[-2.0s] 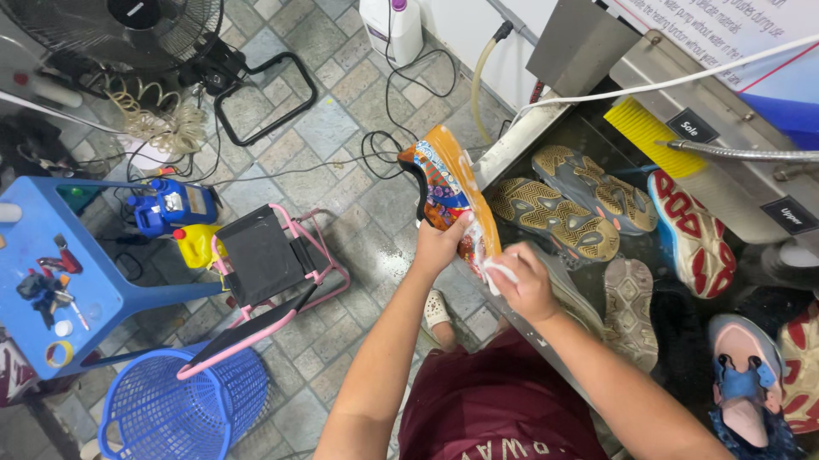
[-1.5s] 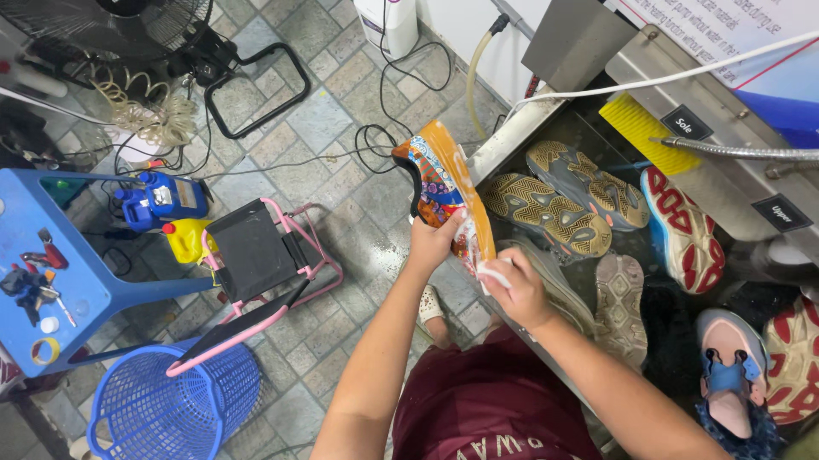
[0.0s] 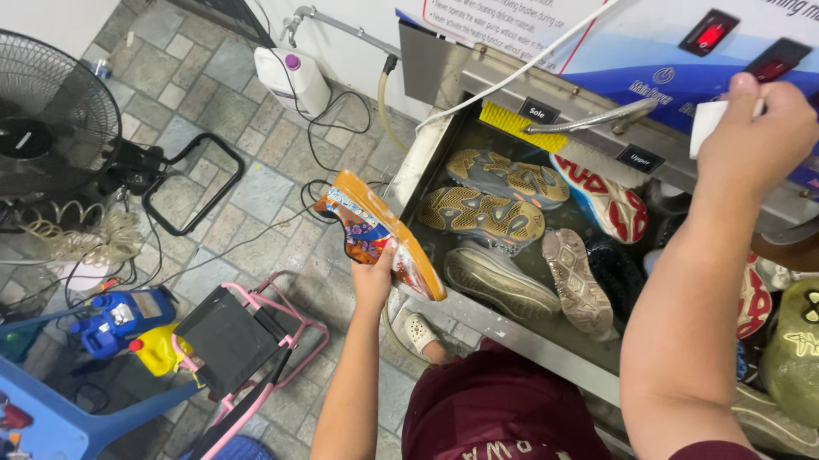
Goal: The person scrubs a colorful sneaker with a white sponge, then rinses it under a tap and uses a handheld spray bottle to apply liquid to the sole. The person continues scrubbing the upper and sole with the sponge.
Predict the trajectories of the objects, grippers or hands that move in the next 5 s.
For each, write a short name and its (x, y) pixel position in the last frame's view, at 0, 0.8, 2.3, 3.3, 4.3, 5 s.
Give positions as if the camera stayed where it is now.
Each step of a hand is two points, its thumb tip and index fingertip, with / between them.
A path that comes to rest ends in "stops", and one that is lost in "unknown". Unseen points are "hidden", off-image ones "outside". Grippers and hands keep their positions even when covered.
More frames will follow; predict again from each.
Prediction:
colorful sneaker with orange sole: (380, 235) (382, 233) (366, 262) (375, 266) stops
white sponge: (712, 128) (392, 212) (432, 244) (425, 220) (422, 204) (431, 213)
left hand: (392, 243)/(386, 237) (390, 241)/(387, 233) (390, 251)/(367, 253) (394, 252)/(375, 250) (397, 242)/(368, 242) (409, 251)/(366, 246)
right hand: (749, 94)/(741, 105) (383, 203)/(393, 197) (430, 231)/(431, 226) (410, 202)/(412, 208) (411, 187)/(421, 184) (433, 220)/(425, 196)

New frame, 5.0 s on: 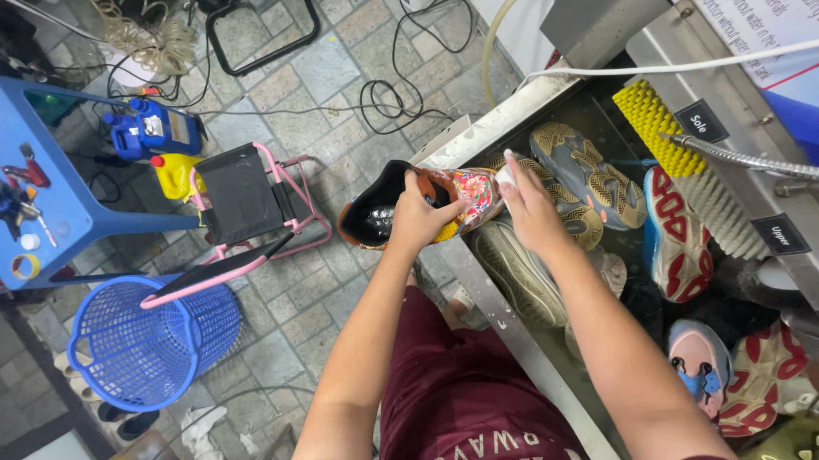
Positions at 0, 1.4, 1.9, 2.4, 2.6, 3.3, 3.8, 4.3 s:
colorful sneaker with orange sole: (429, 204) (448, 207) (447, 211) (427, 192) (435, 187) (450, 205) (448, 199) (444, 198)
white sponge: (507, 176) (518, 167) (505, 154) (578, 259) (559, 260) (540, 190) (486, 115) (488, 126)
left hand: (467, 205)/(423, 179) (467, 182)/(466, 179) (450, 204)/(414, 204) (432, 172)/(400, 175) (436, 179)/(396, 165) (456, 182)/(428, 193) (450, 173)/(429, 189) (448, 174)/(429, 187)
right hand: (506, 185)/(509, 156) (508, 173)/(521, 144) (505, 156)/(506, 138) (567, 259)/(581, 253) (549, 261)/(565, 255) (530, 195)/(548, 174) (475, 103)/(481, 104) (480, 112)/(487, 112)

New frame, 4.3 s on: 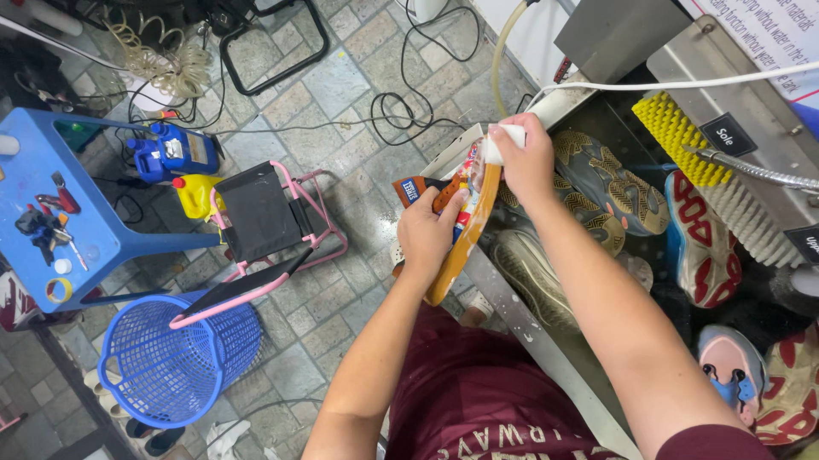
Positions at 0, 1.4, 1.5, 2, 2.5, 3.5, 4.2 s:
white sponge: (503, 142) (499, 178) (500, 180) (500, 181) (506, 177) (508, 147) (498, 176)
right hand: (494, 129)/(501, 128) (489, 171)/(493, 165) (487, 170)/(494, 163) (491, 170)/(492, 165) (498, 165)/(498, 161) (497, 139)/(506, 135) (486, 172)/(499, 166)

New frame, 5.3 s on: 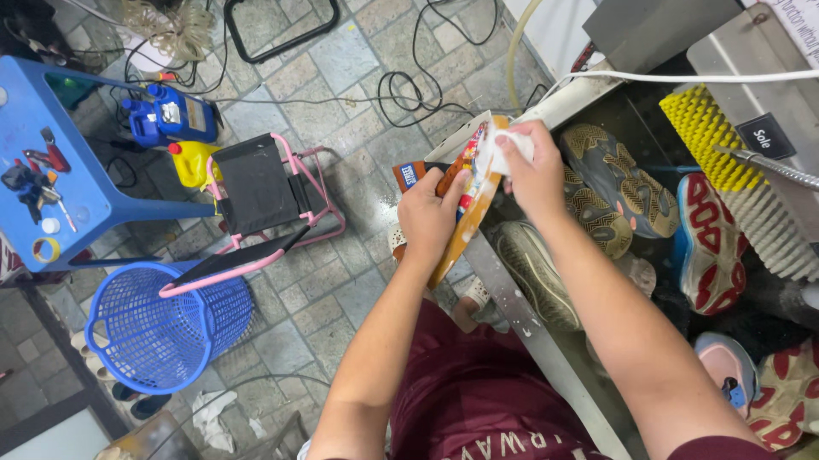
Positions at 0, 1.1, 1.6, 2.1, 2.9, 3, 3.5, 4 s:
colorful sneaker with orange sole: (470, 194) (466, 181) (465, 178) (467, 175) (470, 173) stops
white sponge: (511, 151) (486, 207) (481, 231) (477, 225) (481, 238) (487, 206) (603, 300) hidden
left hand: (468, 175)/(442, 198) (466, 170)/(450, 177) (461, 168)/(444, 177) (463, 164)/(448, 172) (468, 162)/(452, 172) (471, 164)/(454, 173) (466, 169)/(445, 162) (461, 223)/(463, 208)
right hand: (500, 139)/(507, 138) (478, 200)/(488, 191) (466, 227)/(478, 219) (468, 221)/(478, 211) (470, 231)/(484, 225) (479, 196)/(493, 191) (608, 278)/(619, 284) (565, 261)/(580, 252)

